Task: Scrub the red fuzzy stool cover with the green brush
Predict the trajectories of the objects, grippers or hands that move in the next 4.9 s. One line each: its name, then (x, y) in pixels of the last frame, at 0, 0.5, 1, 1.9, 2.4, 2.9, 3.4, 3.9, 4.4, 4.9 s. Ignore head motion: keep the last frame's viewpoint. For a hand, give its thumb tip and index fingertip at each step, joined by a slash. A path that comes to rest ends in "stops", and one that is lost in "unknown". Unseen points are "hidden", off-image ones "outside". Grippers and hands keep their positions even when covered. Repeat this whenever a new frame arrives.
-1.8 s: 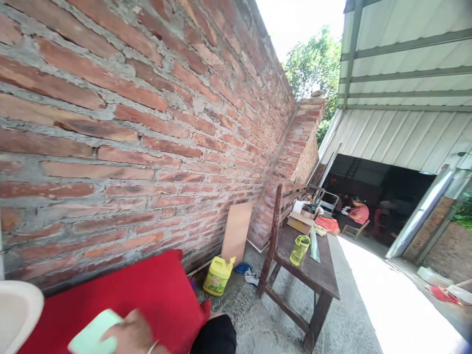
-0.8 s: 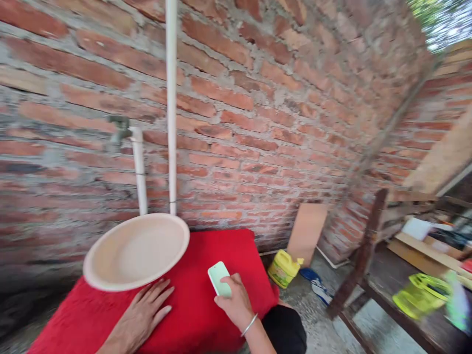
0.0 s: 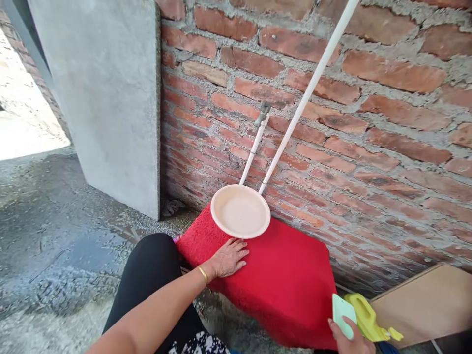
light green scrub brush: (344, 317) (259, 287) (334, 321) (277, 279) (276, 271) (279, 266) (281, 260) (325, 296) (284, 281) (321, 302)
left hand: (245, 263)/(250, 253) (245, 263)/(250, 253) (242, 259)/(247, 255) (225, 246)/(234, 247) (226, 247)/(234, 247) (228, 249)/(234, 248) (231, 249)/(235, 247) stops
right hand: (329, 314)/(335, 313) (257, 303)/(258, 288) (316, 321)/(323, 315) (270, 287)/(274, 278) (272, 281)/(276, 273) unknown

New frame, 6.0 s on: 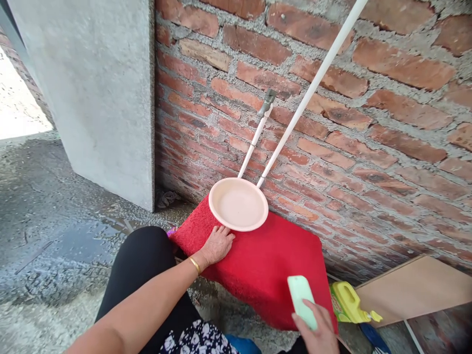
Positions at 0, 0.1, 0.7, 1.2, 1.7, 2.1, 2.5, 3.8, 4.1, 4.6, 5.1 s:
light green scrub brush: (303, 302) (265, 292) (272, 311) (282, 290) (281, 269) (331, 296) (251, 250) (274, 246) (261, 236) (269, 229) (290, 237)
right hand: (298, 314)/(302, 303) (266, 308)/(265, 293) (287, 326)/(273, 314) (282, 306)/(279, 291) (277, 276)/(279, 269) (321, 293)/(326, 296) (251, 262)/(250, 251) (270, 251)/(272, 246) (257, 241)/(260, 236) (264, 233)/(268, 230) (286, 240)/(289, 238)

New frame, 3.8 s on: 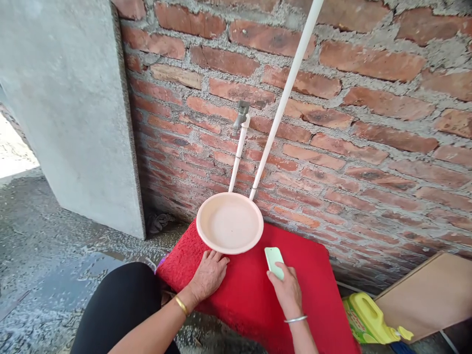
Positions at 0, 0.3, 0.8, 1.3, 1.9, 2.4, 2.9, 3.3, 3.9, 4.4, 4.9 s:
light green scrub brush: (275, 264) (260, 254) (267, 244) (292, 250) (313, 256) (276, 234) (319, 248) (274, 245) (337, 276) (267, 241) (332, 270)
right hand: (271, 271)/(273, 263) (255, 260)/(259, 254) (262, 250)/(266, 245) (287, 254)/(291, 251) (310, 262)/(314, 259) (272, 240)/(274, 235) (316, 252)/(319, 250) (273, 253)/(275, 247) (333, 277)/(336, 277) (264, 250)/(265, 242) (329, 273)/(333, 272)

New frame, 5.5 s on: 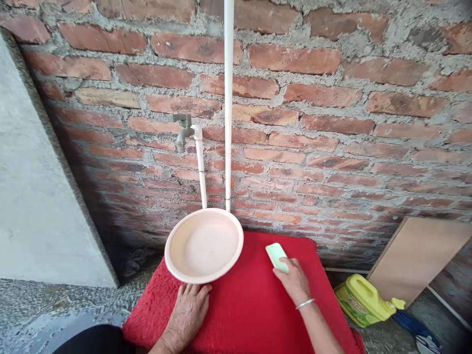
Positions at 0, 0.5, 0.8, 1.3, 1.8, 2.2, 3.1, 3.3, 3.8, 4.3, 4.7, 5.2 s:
light green scrub brush: (278, 258) (294, 272) (262, 277) (327, 294) (282, 289) (338, 304) (356, 323) (313, 308) (282, 309) (314, 313) (268, 316) (339, 321)
right hand: (277, 269)/(277, 261) (291, 283)/(292, 275) (264, 292)/(263, 279) (320, 301)/(320, 293) (282, 304)/(282, 291) (331, 311)/(335, 306) (351, 337)/(345, 327) (309, 321)/(311, 310) (281, 326)/(282, 311) (308, 328)/(311, 316) (268, 337)/(268, 318) (332, 333)/(333, 324)

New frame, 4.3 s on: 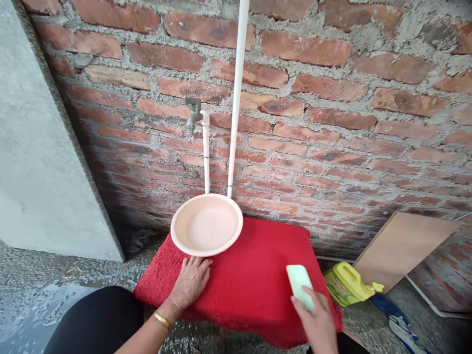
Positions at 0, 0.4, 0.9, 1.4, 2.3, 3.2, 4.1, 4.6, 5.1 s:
light green scrub brush: (302, 287) (262, 288) (323, 295) (236, 277) (242, 284) (303, 288) (240, 259) (274, 254) (249, 226)
left hand: (205, 267)/(211, 263) (205, 267)/(212, 263) (206, 267)/(212, 263) (205, 267)/(212, 263) (205, 267)/(212, 263) (207, 267)/(213, 263) (239, 276)/(237, 253) (277, 267)/(271, 248) (255, 230)/(249, 222)
right hand: (296, 298)/(299, 290) (261, 304)/(261, 289) (316, 303)/(318, 297) (238, 294)/(236, 278) (245, 302)/(244, 285) (300, 298)/(303, 287) (293, 272)/(292, 264) (318, 278)/(318, 280) (317, 285)/(316, 281)

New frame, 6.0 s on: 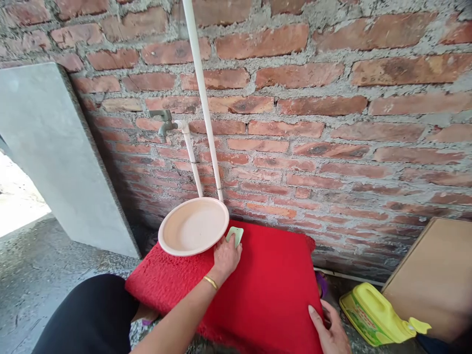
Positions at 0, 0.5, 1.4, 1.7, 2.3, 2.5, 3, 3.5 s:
light green scrub brush: (234, 238) (332, 283) (334, 289) (270, 258) (321, 299) (249, 267) (277, 277) (264, 289)
left hand: (239, 244)/(235, 234) (337, 296)/(324, 272) (339, 304)/(326, 279) (276, 272)/(272, 256) (325, 319)/(314, 289) (249, 282)/(248, 264) (283, 296)/(276, 271) (256, 310)/(268, 289)
right hand: (312, 306)/(318, 300) (315, 310)/(321, 304) (315, 309)/(320, 302) (319, 305)/(318, 303) (335, 308)/(330, 308) (335, 307)/(328, 305) (338, 309)/(329, 306) (339, 310)/(327, 308)

